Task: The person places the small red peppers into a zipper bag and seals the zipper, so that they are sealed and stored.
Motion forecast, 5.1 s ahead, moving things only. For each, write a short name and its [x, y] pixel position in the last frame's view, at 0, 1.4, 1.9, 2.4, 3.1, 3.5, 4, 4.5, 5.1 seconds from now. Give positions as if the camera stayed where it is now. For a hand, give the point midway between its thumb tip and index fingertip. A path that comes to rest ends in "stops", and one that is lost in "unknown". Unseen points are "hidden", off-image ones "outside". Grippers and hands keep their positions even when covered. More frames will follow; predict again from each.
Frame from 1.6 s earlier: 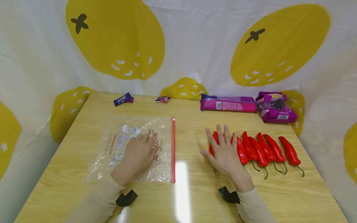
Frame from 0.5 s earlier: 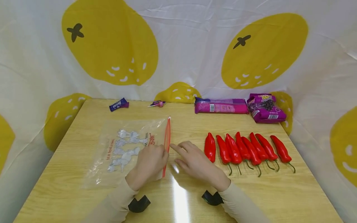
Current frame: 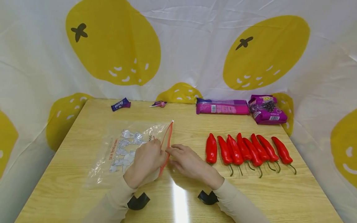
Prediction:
clear zipper bag with red seal: [132, 154] [126, 150] [125, 151] [125, 151] [127, 153] [125, 153] [123, 150] stops
small red pepper: [211, 149] [211, 149] [210, 148] [195, 141] [127, 150] [122, 148] [116, 145] stops
small red pepper: [225, 151] [225, 151] [225, 151] [225, 151] [225, 151] [225, 151] [225, 151] [220, 148] [201, 146]
left hand: [158, 152] [146, 146] [149, 147] [151, 148] [154, 148] [154, 147] [150, 145] stops
right hand: [167, 157] [197, 152] [212, 161] [209, 150] [157, 151] unknown

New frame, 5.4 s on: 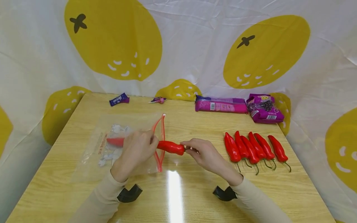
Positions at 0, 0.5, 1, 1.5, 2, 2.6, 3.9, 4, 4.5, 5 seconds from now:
small red pepper: [170, 147] [120, 156] [114, 155] stops
small red pepper: [232, 147] [232, 147] [232, 147] [232, 147] [231, 146] [229, 146] [119, 148] stops
right hand: [183, 150] [155, 153] [147, 152] [227, 148] [236, 159] [239, 156] [159, 148] [171, 146] [244, 150] [246, 159]

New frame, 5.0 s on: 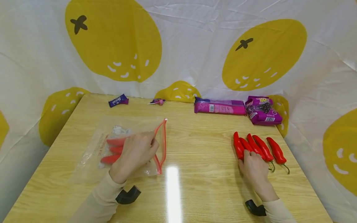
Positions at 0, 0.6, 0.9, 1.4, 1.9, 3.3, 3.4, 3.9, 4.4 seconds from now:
small red pepper: [238, 146] [196, 139] [161, 145] [116, 145] [112, 146] stops
small red pepper: [246, 145] [246, 145] [246, 145] [246, 145] [246, 145] [208, 139] [190, 140] [157, 149] [111, 156]
right hand: [245, 160] [210, 147] [170, 149] [151, 145] [166, 144] [215, 146] [199, 147] [154, 152] [149, 150]

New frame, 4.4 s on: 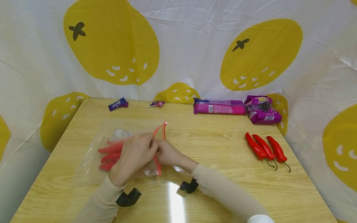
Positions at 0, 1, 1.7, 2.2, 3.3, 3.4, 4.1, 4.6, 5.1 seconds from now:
small red pepper: [255, 146] [254, 143] [177, 143] [114, 145] hidden hidden hidden hidden hidden
small red pepper: [264, 147] [264, 147] [264, 147] [264, 147] [264, 147] [257, 140] [250, 140] [172, 147] [106, 163]
right hand: [149, 152] [260, 154] [186, 145] [150, 150] [253, 140] [263, 143] [257, 145] [179, 148] [148, 148]

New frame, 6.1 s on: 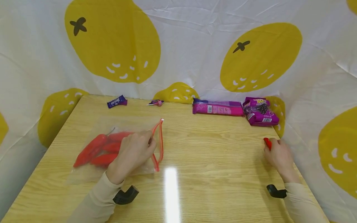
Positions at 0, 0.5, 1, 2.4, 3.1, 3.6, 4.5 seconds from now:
clear zipper bag with red seal: [116, 150] [116, 150] [116, 150] [117, 149] [118, 149] [135, 147] [183, 134]
small red pepper: [268, 144] [267, 148] [194, 144] [122, 129] [122, 129] hidden hidden
left hand: [148, 145] [148, 144] [148, 144] [147, 144] [147, 144] [147, 146] [135, 111]
right hand: [268, 144] [273, 154] [207, 140] [149, 143] [155, 164] [174, 156] [218, 125]

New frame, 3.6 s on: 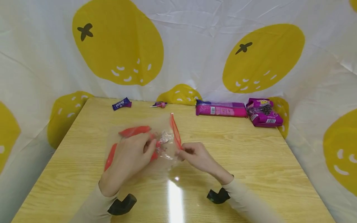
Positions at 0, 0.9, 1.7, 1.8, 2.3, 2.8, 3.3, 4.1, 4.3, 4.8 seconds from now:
clear zipper bag with red seal: [139, 147] [185, 135] [193, 132] [192, 133] [199, 146] [201, 146] [204, 152] [197, 149] [193, 147] [190, 147]
left hand: [150, 146] [139, 112] [152, 107] [149, 107] [154, 119] [158, 122] [165, 125] [154, 121] [147, 119] [140, 117]
right hand: [177, 156] [219, 125] [241, 121] [247, 118] [249, 121] [236, 117] [168, 126] [194, 126] [214, 125] [243, 127]

